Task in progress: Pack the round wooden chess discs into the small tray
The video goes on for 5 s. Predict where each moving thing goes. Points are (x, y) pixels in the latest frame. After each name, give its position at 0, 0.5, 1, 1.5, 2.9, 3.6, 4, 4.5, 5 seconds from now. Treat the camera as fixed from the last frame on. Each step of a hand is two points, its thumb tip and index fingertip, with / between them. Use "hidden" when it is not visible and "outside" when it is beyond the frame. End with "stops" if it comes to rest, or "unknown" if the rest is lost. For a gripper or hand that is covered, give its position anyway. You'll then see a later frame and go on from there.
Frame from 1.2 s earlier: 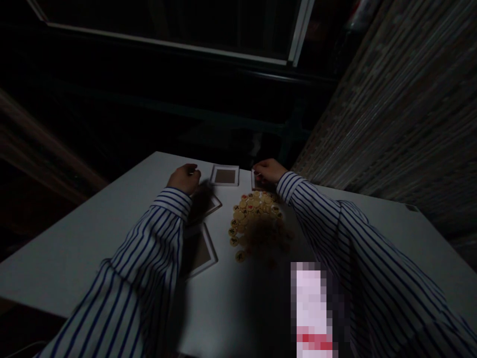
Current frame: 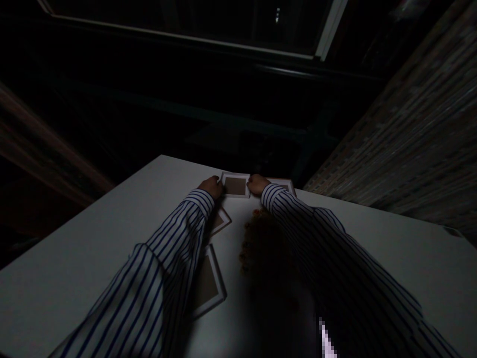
small white tray with brown base: (236, 185) (236, 180) (237, 170) (243, 164) (285, 179) (307, 200) (320, 214) (326, 232) (339, 241)
left hand: (221, 184)/(220, 180) (223, 180)/(222, 174) (219, 175)/(220, 164) (222, 173)/(221, 158) (257, 191)/(258, 172) (282, 218)/(277, 198) (294, 233)/(287, 211) (302, 249)/(293, 228) (312, 258)/(307, 237)
right hand: (247, 186)/(246, 188) (249, 182)/(246, 182) (254, 171)/(249, 167) (266, 165)/(261, 160) (311, 194)/(308, 175) (335, 220)/(335, 195) (352, 235)/(348, 208) (362, 261)/(354, 228) (377, 277)/(367, 244)

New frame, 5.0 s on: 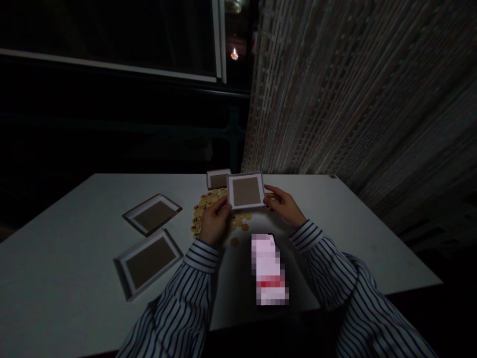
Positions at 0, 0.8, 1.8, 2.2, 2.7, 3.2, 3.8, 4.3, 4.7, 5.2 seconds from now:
small white tray with brown base: (246, 190) (259, 199) (268, 207) (269, 208) (269, 210) stops
left hand: (232, 205)/(230, 196) (247, 211)/(245, 202) (255, 221)/(257, 213) (259, 222)/(262, 213) (258, 224)/(259, 216) (258, 224)/(259, 219) (258, 224)/(260, 219) (259, 224)/(261, 220) (256, 231)/(257, 225) (258, 248)/(260, 239)
right hand: (265, 200)/(263, 187) (279, 208)/(275, 197) (289, 212)/(285, 207) (289, 213)/(285, 207) (288, 217)/(284, 209) (286, 219)/(282, 213) (286, 221)/(282, 213) (287, 221)/(282, 214) (291, 223)/(288, 219) (273, 239)/(265, 234)

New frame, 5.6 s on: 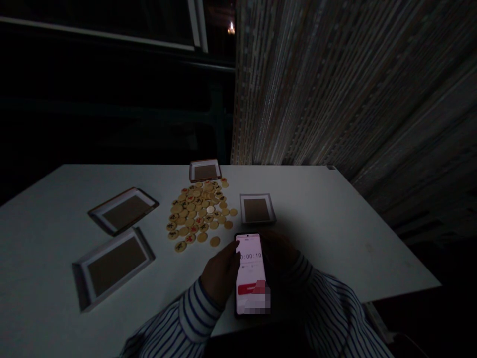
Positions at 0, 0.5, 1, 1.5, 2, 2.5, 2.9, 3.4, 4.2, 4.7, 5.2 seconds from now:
left hand: (239, 253)/(241, 242) (244, 254)/(246, 243) (245, 254)/(248, 242) (241, 233)/(240, 222) (246, 230)/(246, 218) (231, 223)/(232, 215) (201, 197)/(201, 191) (202, 207)/(203, 201) stops
right hand: (257, 241)/(250, 235) (262, 242)/(254, 237) (261, 244)/(255, 240) (280, 219)/(278, 210) (275, 220)/(269, 211) (279, 217)/(275, 209) (269, 200)/(266, 198) (247, 189)/(245, 190) (217, 209)/(219, 207) (214, 220)/(218, 214) (214, 220)/(218, 214)

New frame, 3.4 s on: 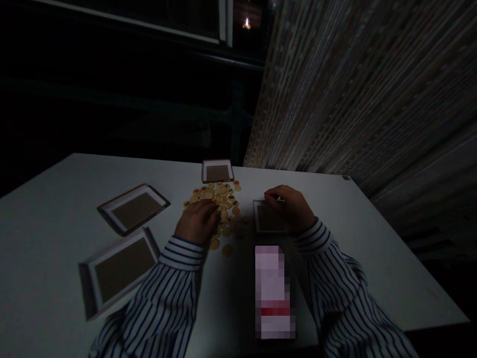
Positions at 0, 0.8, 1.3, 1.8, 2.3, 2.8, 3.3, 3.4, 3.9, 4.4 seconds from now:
right hand: (268, 198)/(265, 198) (233, 215)/(233, 212) (228, 225)/(231, 219) (228, 226)/(231, 219) (228, 223)/(231, 219) (227, 224)/(231, 219) (228, 216)/(233, 214) (227, 214)/(232, 213) (224, 216)/(230, 211) (228, 218)/(229, 212)

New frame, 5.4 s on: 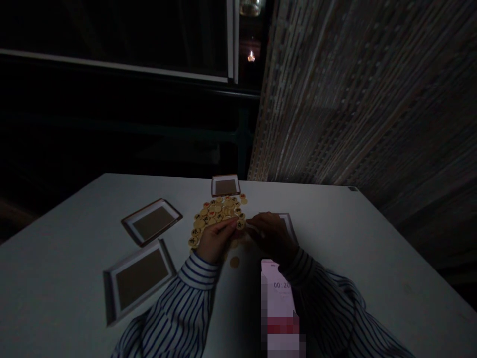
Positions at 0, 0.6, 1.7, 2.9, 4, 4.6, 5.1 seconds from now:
round wooden chess disc: (241, 223) (248, 225) (263, 225) hidden hidden hidden hidden
left hand: (237, 224)/(239, 218) (247, 227)/(246, 219) (269, 227)/(263, 220) (277, 226)/(275, 225) (281, 224)/(281, 223) (265, 224)/(265, 222) (262, 228)/(263, 224)
right hand: (248, 230)/(246, 226) (266, 233)/(262, 228) (288, 226)/(283, 224) (288, 227)/(282, 224) (285, 232)/(282, 222) (293, 231)/(289, 223) (296, 231)/(293, 220)

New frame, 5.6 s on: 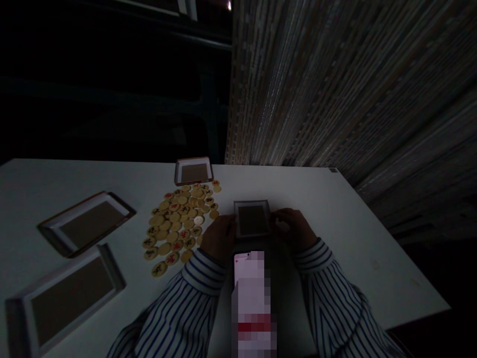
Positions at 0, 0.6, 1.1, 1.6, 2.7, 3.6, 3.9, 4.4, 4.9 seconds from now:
right hand: (274, 225)/(268, 217) (273, 228)/(268, 223) (270, 228)/(269, 224) (269, 229)/(269, 228) (269, 225)/(269, 224) (270, 227)/(270, 228) (271, 228)/(270, 229) (272, 228)/(271, 230) (277, 232)/(272, 220)

